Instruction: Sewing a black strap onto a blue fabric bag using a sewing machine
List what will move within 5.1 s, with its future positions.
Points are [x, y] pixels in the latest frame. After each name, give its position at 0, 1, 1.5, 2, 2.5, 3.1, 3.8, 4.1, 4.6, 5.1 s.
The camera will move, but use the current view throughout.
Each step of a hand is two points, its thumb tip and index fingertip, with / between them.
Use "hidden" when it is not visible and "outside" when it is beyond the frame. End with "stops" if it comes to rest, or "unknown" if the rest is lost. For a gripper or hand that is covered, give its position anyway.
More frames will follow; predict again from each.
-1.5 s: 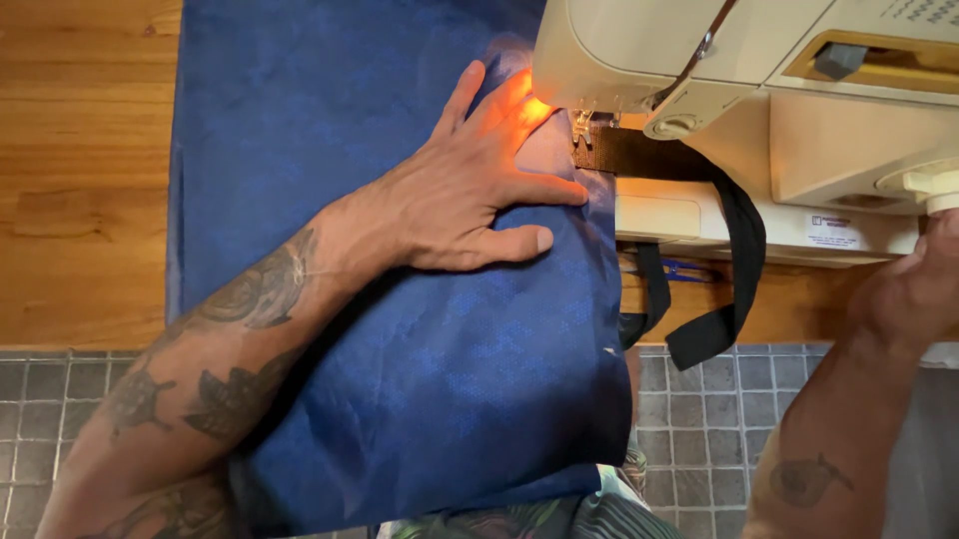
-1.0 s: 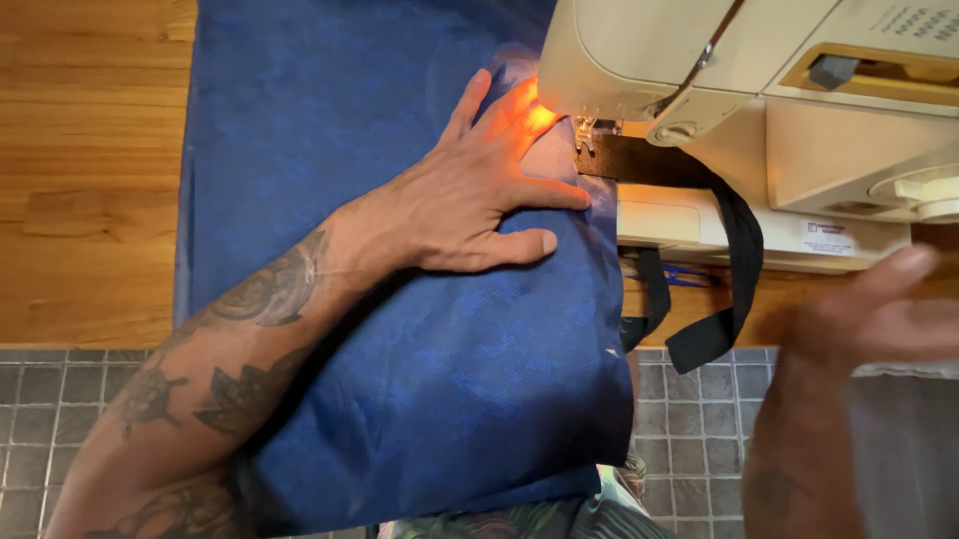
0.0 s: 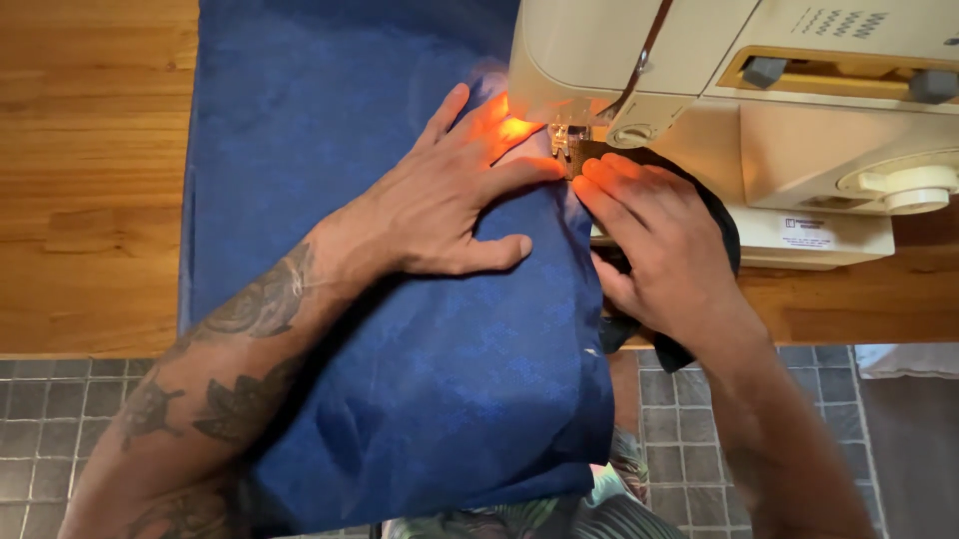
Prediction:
blue fabric bag: [397, 284] [392, 271] [390, 276] [406, 261] [409, 265] [398, 266] [403, 272] [400, 272] [389, 259] [393, 265]
black strap: [724, 222] [708, 205] [707, 208] [719, 223] [726, 235] [731, 259] [705, 226] [708, 231] [627, 208] [692, 236]
left hand: [527, 247]/[561, 173] [524, 232]/[529, 176] [523, 228]/[528, 172] outside/[543, 51] unknown
right hand: [585, 243]/[576, 185] [564, 244]/[565, 186] [569, 230]/[563, 183] [599, 254]/[569, 193] [619, 285]/[578, 213] [576, 253]/[571, 179] [577, 253]/[585, 194] [605, 193]/[613, 165] [547, 214]/[559, 181] [605, 172]/[588, 148]

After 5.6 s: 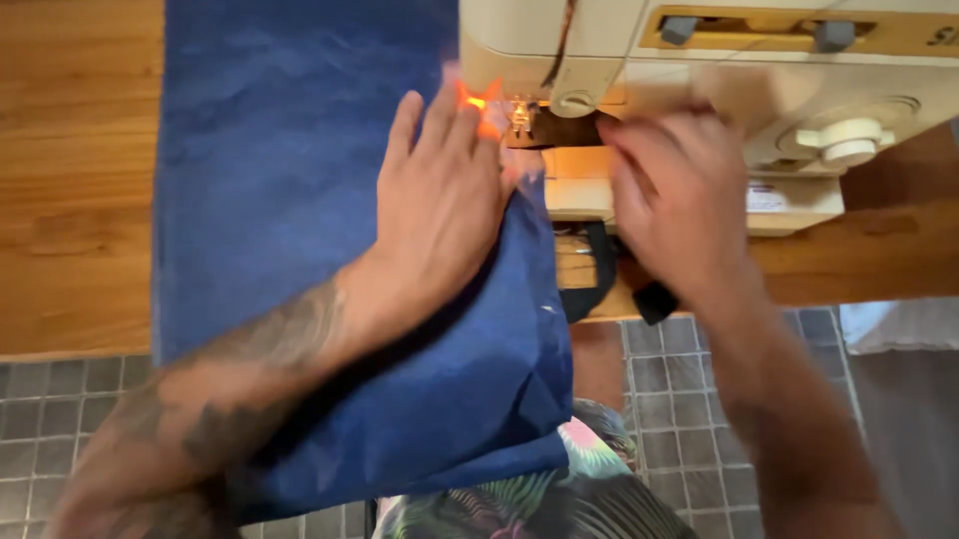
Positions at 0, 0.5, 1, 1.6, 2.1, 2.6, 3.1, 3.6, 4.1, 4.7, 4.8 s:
blue fabric bag: [352, 232] [350, 232] [345, 218] [337, 224] [339, 225] [344, 224] [368, 238] [383, 255] [372, 245] stops
black strap: [637, 165] [558, 150] [558, 150] [558, 150] [558, 150] [558, 150] [558, 150] [706, 226] [670, 197] [678, 208] [688, 210]
blue thread snips: hidden [638, 270] [570, 172] [558, 140] [558, 139] [582, 154] [581, 186] [550, 165] [537, 157] [558, 153] [558, 147]
left hand: [518, 175]/[494, 141] [528, 212]/[530, 166] [518, 209]/[520, 157] [514, 210]/[514, 159] [515, 210]/[513, 161] [510, 208]/[542, 164] [526, 207]/[524, 148] [497, 148]/[506, 139] [500, 161]/[501, 158] [477, 136]/[432, 134] [477, 133]/[427, 124]
right hand: [606, 161]/[608, 146] [645, 278]/[652, 272] [592, 188]/[587, 147] [581, 156]/[580, 136] [583, 150]/[579, 139] [606, 172]/[605, 153] [592, 197]/[602, 180] [550, 179]/[571, 165] [544, 166]/[560, 160] [566, 169]/[582, 158] [572, 165]/[586, 153]

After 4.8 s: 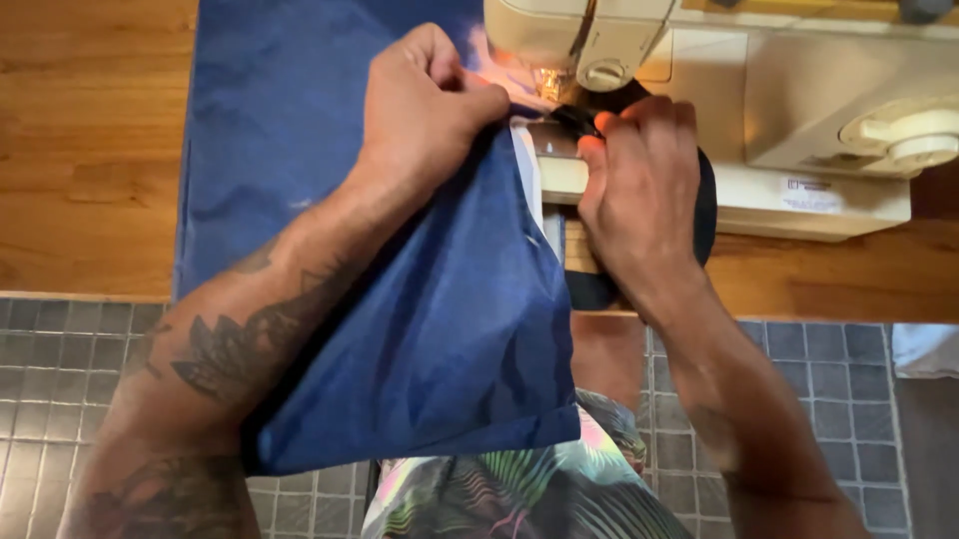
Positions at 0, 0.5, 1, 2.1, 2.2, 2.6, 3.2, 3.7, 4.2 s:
blue fabric bag: [375, 217] [388, 231] [387, 232] [367, 224] [356, 227] [338, 204] [333, 199] [350, 190] [337, 172]
black strap: [703, 195] [754, 225] [723, 201] [759, 184] [759, 176] [594, 100] [760, 197] [587, 167] [587, 167]
blue thread snips: [578, 121] [572, 116] [564, 112] [576, 107] [580, 103] [581, 102] [583, 102] [591, 228] [596, 181]
left hand: [490, 101]/[436, 88] [495, 92]/[428, 78] [497, 98]/[429, 84] [486, 111]/[486, 109] [501, 118]/[483, 113] [524, 109]/[500, 102] [520, 101]/[501, 101] [524, 113]/[530, 82] [530, 95]/[496, 99]
right hand: [592, 143]/[607, 130] [610, 133]/[600, 123] [592, 141]/[595, 135] [606, 102]/[609, 90] [614, 100]/[611, 88] [632, 97]/[616, 94] [609, 121]/[611, 102] [556, 205]/[568, 187] [587, 207]/[595, 164]

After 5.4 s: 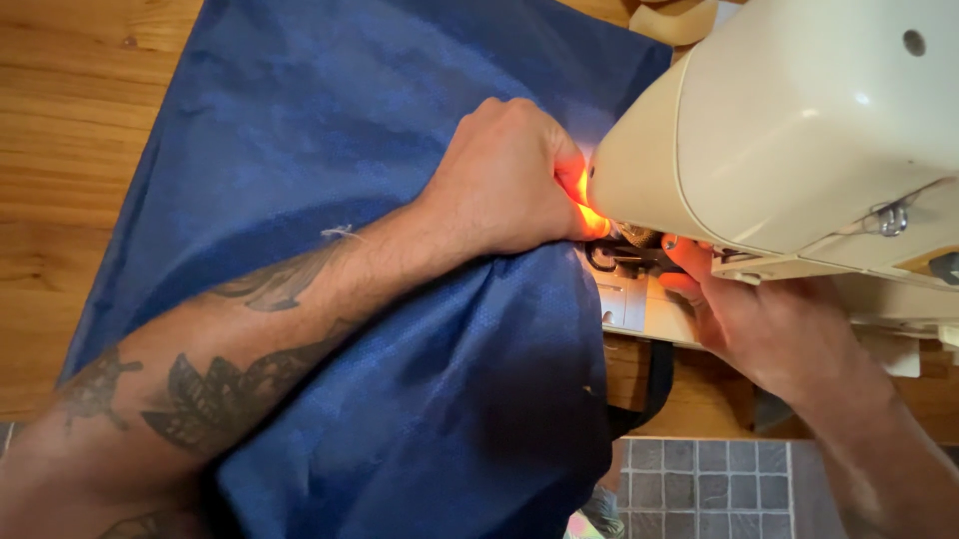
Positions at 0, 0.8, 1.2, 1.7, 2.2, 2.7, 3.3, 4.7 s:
blue fabric bag: [367, 269] [362, 272] [364, 272] [367, 288] [234, 317] [239, 315] [246, 316] [243, 296]
black strap: [772, 407] [772, 407] [772, 407] [772, 407] [589, 246] [566, 209] [578, 93] [564, 119]
blue thread snips: [647, 262] [641, 257] [648, 256] [679, 307] [670, 289] [684, 280] [701, 270] [673, 280]
left hand: [605, 229]/[560, 210] [601, 230]/[565, 211] [600, 231]/[570, 211] [595, 277]/[569, 264] [456, 238]/[437, 226] [511, 214]/[545, 155] [474, 129]/[481, 111] [560, 202]/[565, 195]
right hand: [672, 273]/[689, 244] [685, 274]/[667, 246] [684, 276]/[677, 239] [683, 288]/[668, 248] [673, 303]/[661, 254] [683, 223]/[750, 206] [695, 262]/[722, 257] [659, 284]/[680, 250]

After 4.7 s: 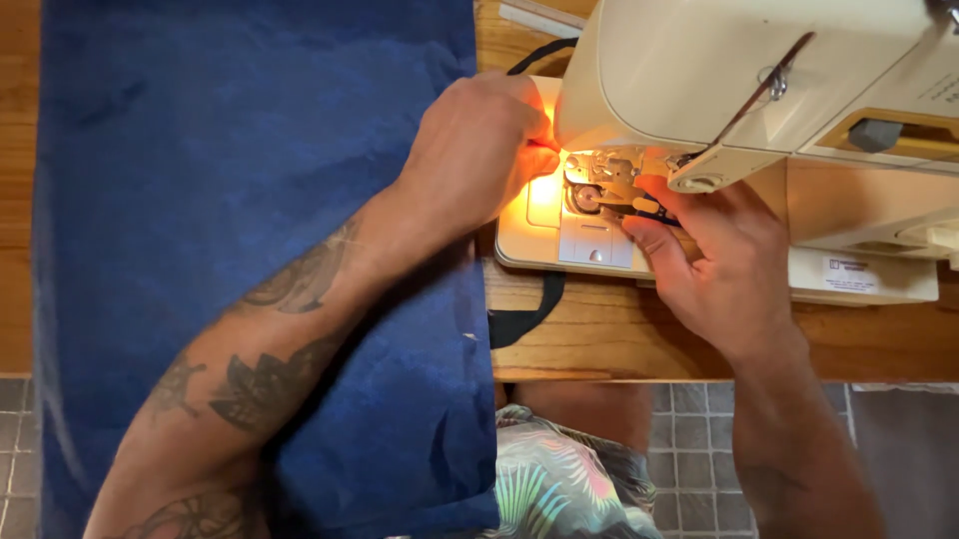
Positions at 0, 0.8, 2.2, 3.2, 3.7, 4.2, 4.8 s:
blue fabric bag: [262, 255] [262, 267] [245, 250] [242, 284] [225, 293] [79, 314] [62, 334]
black strap: [542, 52] [542, 52] [542, 52] [542, 52] [456, 134] [386, 194] [370, 307]
blue thread snips: [644, 211] [597, 328] hidden [518, 275] [641, 321] [666, 326] [666, 326]
left hand: [538, 153]/[543, 146] [489, 156]/[491, 146] [479, 136]/[482, 143] [474, 150]/[473, 162] [325, 257]/[265, 170] [160, 315]/[130, 205] [138, 329]/[125, 211]
right hand: [633, 216]/[648, 181] [588, 347]/[593, 320] [513, 204]/[495, 164] [507, 298]/[519, 261] [650, 339]/[651, 310] [479, 373]/[467, 338] [401, 348]/[395, 312]

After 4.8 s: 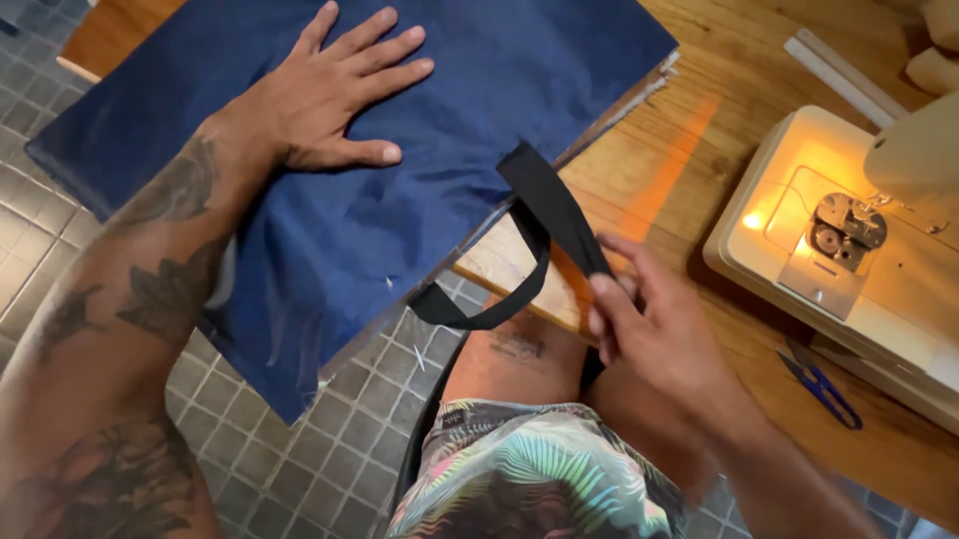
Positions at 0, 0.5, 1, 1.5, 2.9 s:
blue fabric bag: [345, 135] [344, 130] [379, 145] [381, 150] [398, 188]
black strap: [574, 232] [598, 283] [612, 316] [621, 340] [612, 355]
left hand: [399, 158]/[430, 61] [525, 192]/[517, 161] [544, 193]/[533, 196] [558, 232]/[539, 192] [533, 243]/[542, 213]
right hand: [595, 277]/[591, 247] [645, 341]/[644, 381] [663, 385]/[652, 431] [663, 399]/[657, 417] [677, 496]/[696, 503]

